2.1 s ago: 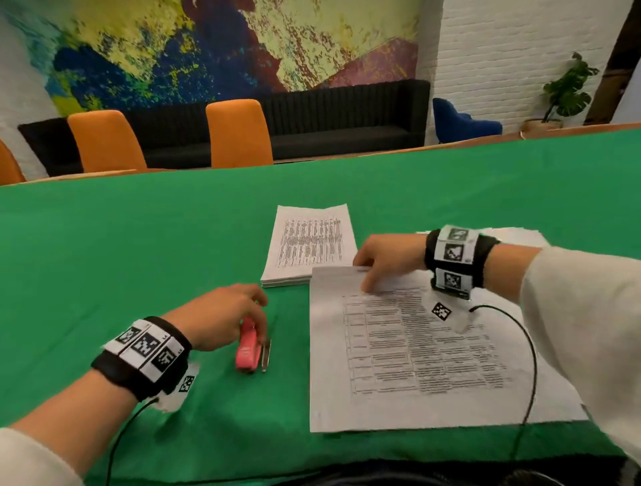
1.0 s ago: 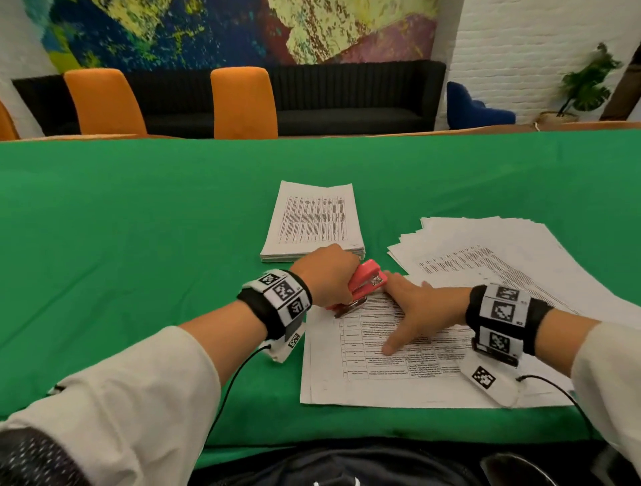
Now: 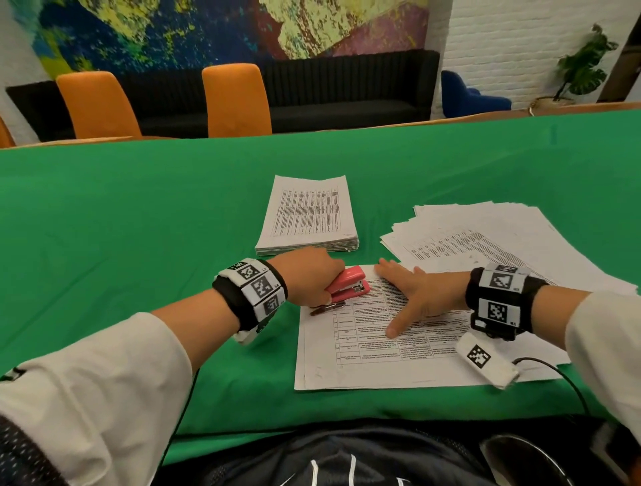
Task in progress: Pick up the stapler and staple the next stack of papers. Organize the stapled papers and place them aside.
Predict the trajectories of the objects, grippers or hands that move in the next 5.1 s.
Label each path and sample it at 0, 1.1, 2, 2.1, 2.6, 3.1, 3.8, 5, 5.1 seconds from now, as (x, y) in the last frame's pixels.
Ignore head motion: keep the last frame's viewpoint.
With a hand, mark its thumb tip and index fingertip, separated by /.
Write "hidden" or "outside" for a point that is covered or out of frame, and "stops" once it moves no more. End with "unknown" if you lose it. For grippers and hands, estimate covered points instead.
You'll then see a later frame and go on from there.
pink stapler: (343, 288) (296, 262) (268, 317) stops
set of printed sheets: (406, 331) (406, 331) (406, 331) (407, 322) (408, 324) (410, 327) (407, 323) (356, 196) (345, 186)
left hand: (332, 291)/(332, 279) (314, 247)/(296, 260) (338, 308)/(344, 257) (349, 340)/(364, 286) (343, 345)/(379, 292) (345, 346)/(379, 292) (345, 349)/(369, 279) (269, 202)/(268, 190) (279, 190)/(274, 175)
right hand: (384, 331)/(376, 266) (315, 266)/(304, 277) (512, 299)/(516, 298) (560, 329)/(559, 321) outside (600, 485)/(595, 480) (538, 382)/(509, 382) (417, 179)/(406, 168) (413, 170)/(400, 159)

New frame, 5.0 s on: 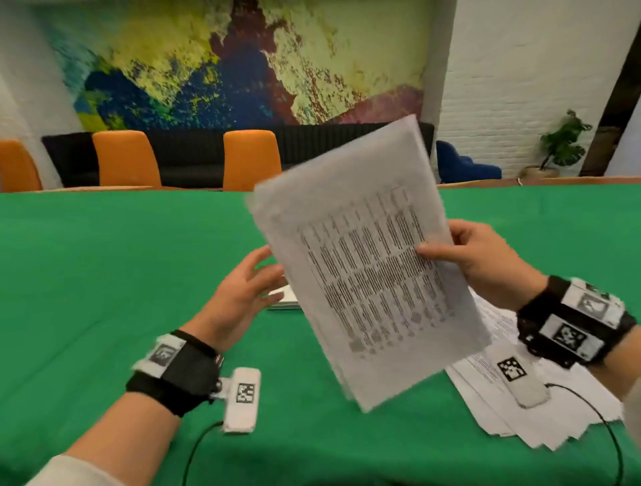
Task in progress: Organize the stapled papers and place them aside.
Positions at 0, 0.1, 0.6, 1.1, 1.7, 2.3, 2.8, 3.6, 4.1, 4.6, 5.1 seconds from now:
set of printed sheets: (369, 266) (360, 259) (346, 270) (346, 248) (344, 273) (346, 267) (346, 263) (340, 240) (341, 259) (344, 265) (356, 294)
left hand: (291, 268)/(287, 253) (299, 255)/(295, 241) (296, 211)/(285, 213) (296, 209)/(280, 199) (295, 256)/(295, 239) (294, 228)/(297, 212) (295, 228)/(301, 212) (284, 181)/(291, 167) (294, 223)/(300, 211) (304, 249)/(304, 238) (313, 277)/(318, 271)
right hand: (421, 253)/(411, 241) (418, 245)/(406, 234) (391, 224)/(389, 216) (388, 205)/(384, 199) (378, 252)/(373, 245) (383, 222)/(379, 216) (380, 214)/(378, 208) (382, 163)/(379, 160) (375, 211)/(373, 205) (372, 234)/(371, 224) (382, 261)/(374, 255)

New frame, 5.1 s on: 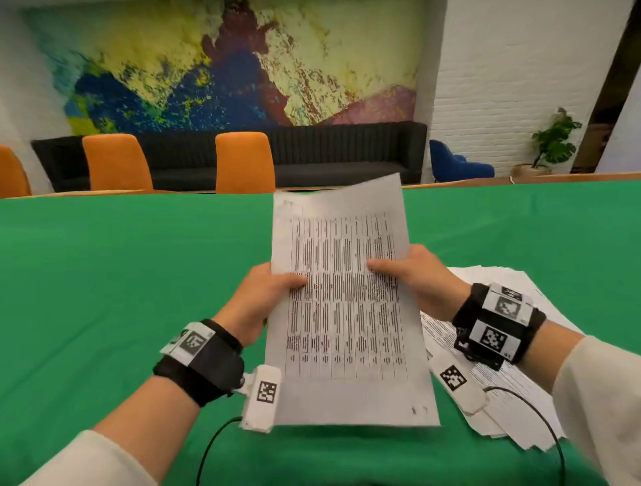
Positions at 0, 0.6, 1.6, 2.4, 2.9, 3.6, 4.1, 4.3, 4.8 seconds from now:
pink stapler: (191, 354) (191, 354) (259, 230) (287, 259) (288, 262) (221, 318) (202, 339) (194, 350) (194, 350)
set of printed sheets: (345, 297) (350, 362) (349, 363) (356, 361) (355, 361) (358, 364) (345, 323) (336, 266) (307, 244)
left hand: (301, 281)/(307, 274) (211, 344)/(175, 344) (272, 231)/(265, 219) (292, 253)/(291, 266) (296, 257)/(295, 272) (234, 299)/(225, 314) (269, 308)/(264, 291) (278, 317)/(283, 294) (263, 268)/(271, 267)
right hand: (371, 263)/(363, 257) (366, 330)/(363, 327) (367, 333)/(363, 325) (371, 331)/(365, 323) (371, 331)/(364, 324) (372, 331)/(366, 324) (374, 297)/(364, 289) (367, 245)/(356, 233) (348, 277)/(355, 275)

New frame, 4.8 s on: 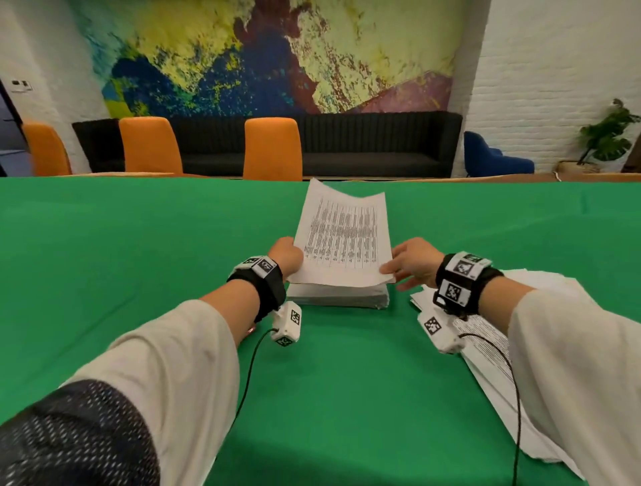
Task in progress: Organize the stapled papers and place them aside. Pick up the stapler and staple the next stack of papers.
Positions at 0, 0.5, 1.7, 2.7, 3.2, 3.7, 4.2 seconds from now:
pink stapler: (226, 338) (226, 338) (226, 338) (226, 338) (302, 369) stops
set of printed sheets: (343, 235) (337, 259) stops
set of printed sheets: (496, 356) (496, 356) (496, 356) (543, 388) (509, 439) (494, 434) (500, 436)
left hand: (292, 257)/(300, 257) (290, 268)/(293, 275) (306, 305)/(304, 278) (264, 334)/(233, 325) (285, 352)/(315, 364) (309, 366)/(316, 330) (286, 384)/(287, 364)
right hand: (382, 273)/(390, 271) (377, 284)/(381, 277) (376, 302)/(380, 297) (449, 350)/(446, 309) (421, 427)/(383, 364) (427, 446)/(382, 354) (444, 444)/(388, 358)

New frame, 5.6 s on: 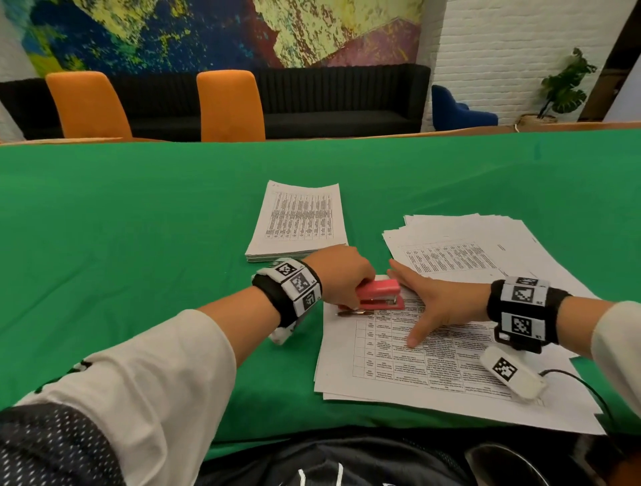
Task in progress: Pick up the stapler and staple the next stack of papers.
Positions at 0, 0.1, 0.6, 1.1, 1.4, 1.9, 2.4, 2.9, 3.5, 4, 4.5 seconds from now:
pink stapler: (375, 296) (356, 299) (378, 289) (382, 297) (375, 295) (348, 294) (315, 262) (297, 236) (266, 293) stops
set of printed sheets: (446, 351) (446, 351) (446, 351) (446, 351) (446, 351) (446, 351) (446, 351) (446, 351) (446, 351) (435, 344) (455, 346)
left hand: (358, 296)/(358, 288) (341, 295)/(342, 288) (371, 296)/(363, 288) (369, 301)/(369, 289) (364, 299)/(363, 288) (341, 304)/(335, 292) (334, 270)/(307, 272) (321, 241)/(290, 246) (312, 288)/(312, 254) (343, 339)/(378, 302) (342, 339)/(388, 297)
right hand: (406, 350)/(389, 265) (407, 349)/(389, 267) (411, 349)/(386, 269) (412, 347)/(388, 270) (415, 347)/(386, 273) (413, 349)/(385, 274) (352, 275)/(353, 261) (324, 281)/(321, 287) (365, 279)/(357, 274) (448, 313)/(437, 312) (640, 482)/(623, 474)

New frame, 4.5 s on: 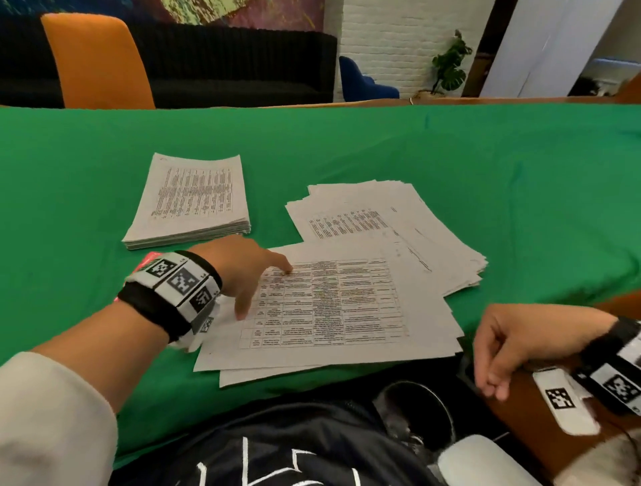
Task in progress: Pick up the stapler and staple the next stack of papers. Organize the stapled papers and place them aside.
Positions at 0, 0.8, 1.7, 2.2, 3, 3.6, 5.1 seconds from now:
set of printed sheets: (329, 306) (340, 306) (328, 306) (319, 301) (199, 224) (81, 63) (158, 143)
left hand: (242, 318)/(290, 268) (244, 322)/(292, 269) (245, 319)/(271, 263) (248, 314)/(271, 265) (157, 212)/(171, 197) (91, 93)/(66, 73) (144, 136)/(138, 105)
right hand: (486, 387)/(477, 383) (452, 387)/(443, 404) (344, 273)/(335, 271) (307, 271)/(303, 238) (296, 185)/(289, 170) (265, 110)/(263, 97) (268, 83)/(272, 77)

